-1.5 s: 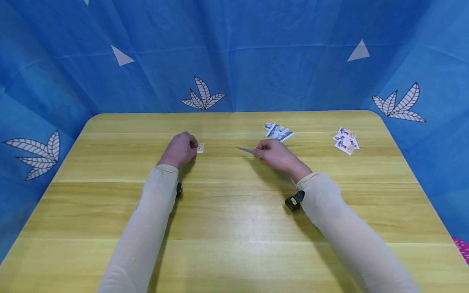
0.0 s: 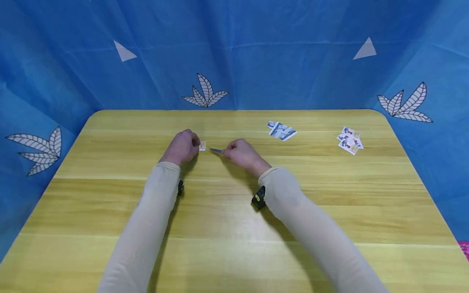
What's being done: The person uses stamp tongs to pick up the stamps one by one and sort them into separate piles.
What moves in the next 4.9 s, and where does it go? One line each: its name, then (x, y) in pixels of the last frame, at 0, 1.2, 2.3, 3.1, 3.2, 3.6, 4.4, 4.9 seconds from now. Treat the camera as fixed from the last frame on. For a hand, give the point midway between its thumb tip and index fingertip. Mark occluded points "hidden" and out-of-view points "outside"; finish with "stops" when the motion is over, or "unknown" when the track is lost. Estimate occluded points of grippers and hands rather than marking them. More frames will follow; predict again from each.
metal stamp tongs: (222, 151) (217, 153) (237, 149) (254, 148) (257, 147) (263, 148) (271, 150) (277, 150)
white and orange cartoon stamp: (201, 146) (201, 146) (215, 143) (231, 142) (233, 140) (238, 140) (246, 142) (251, 143)
right hand: (226, 155) (219, 155) (239, 152) (257, 152) (260, 151) (265, 151) (273, 153) (279, 154)

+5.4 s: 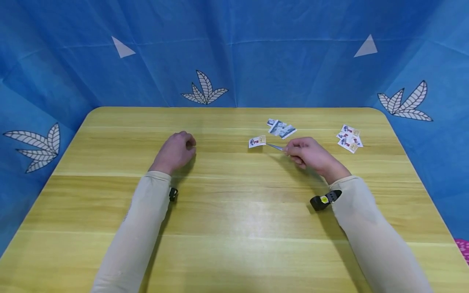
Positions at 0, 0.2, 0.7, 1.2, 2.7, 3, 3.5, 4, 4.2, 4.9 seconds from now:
metal stamp tongs: (284, 149) (288, 150) (293, 153) (299, 154) (327, 158) (335, 159) (343, 158) (352, 158) (359, 160) (375, 162)
white and orange cartoon stamp: (257, 142) (261, 142) (265, 144) (272, 146) (299, 147) (306, 147) (313, 144) (322, 144) (329, 145) (346, 144)
right hand: (287, 153) (291, 154) (295, 156) (302, 158) (329, 162) (338, 163) (345, 160) (354, 162) (359, 163) (374, 166)

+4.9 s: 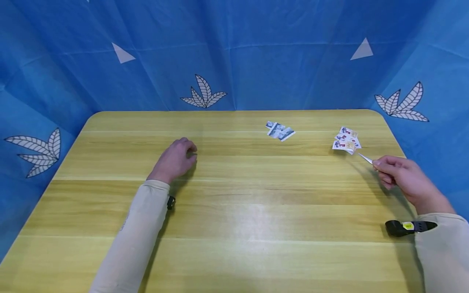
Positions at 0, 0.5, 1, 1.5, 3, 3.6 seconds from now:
metal stamp tongs: (373, 163) (382, 159) (386, 157) (387, 159) (383, 181) (380, 194)
white and orange cartoon stamp: (344, 145) (356, 140) (363, 139) (364, 140) (361, 145) (361, 145)
right hand: (372, 167) (381, 162) (382, 160) (383, 161) (383, 187) (379, 194)

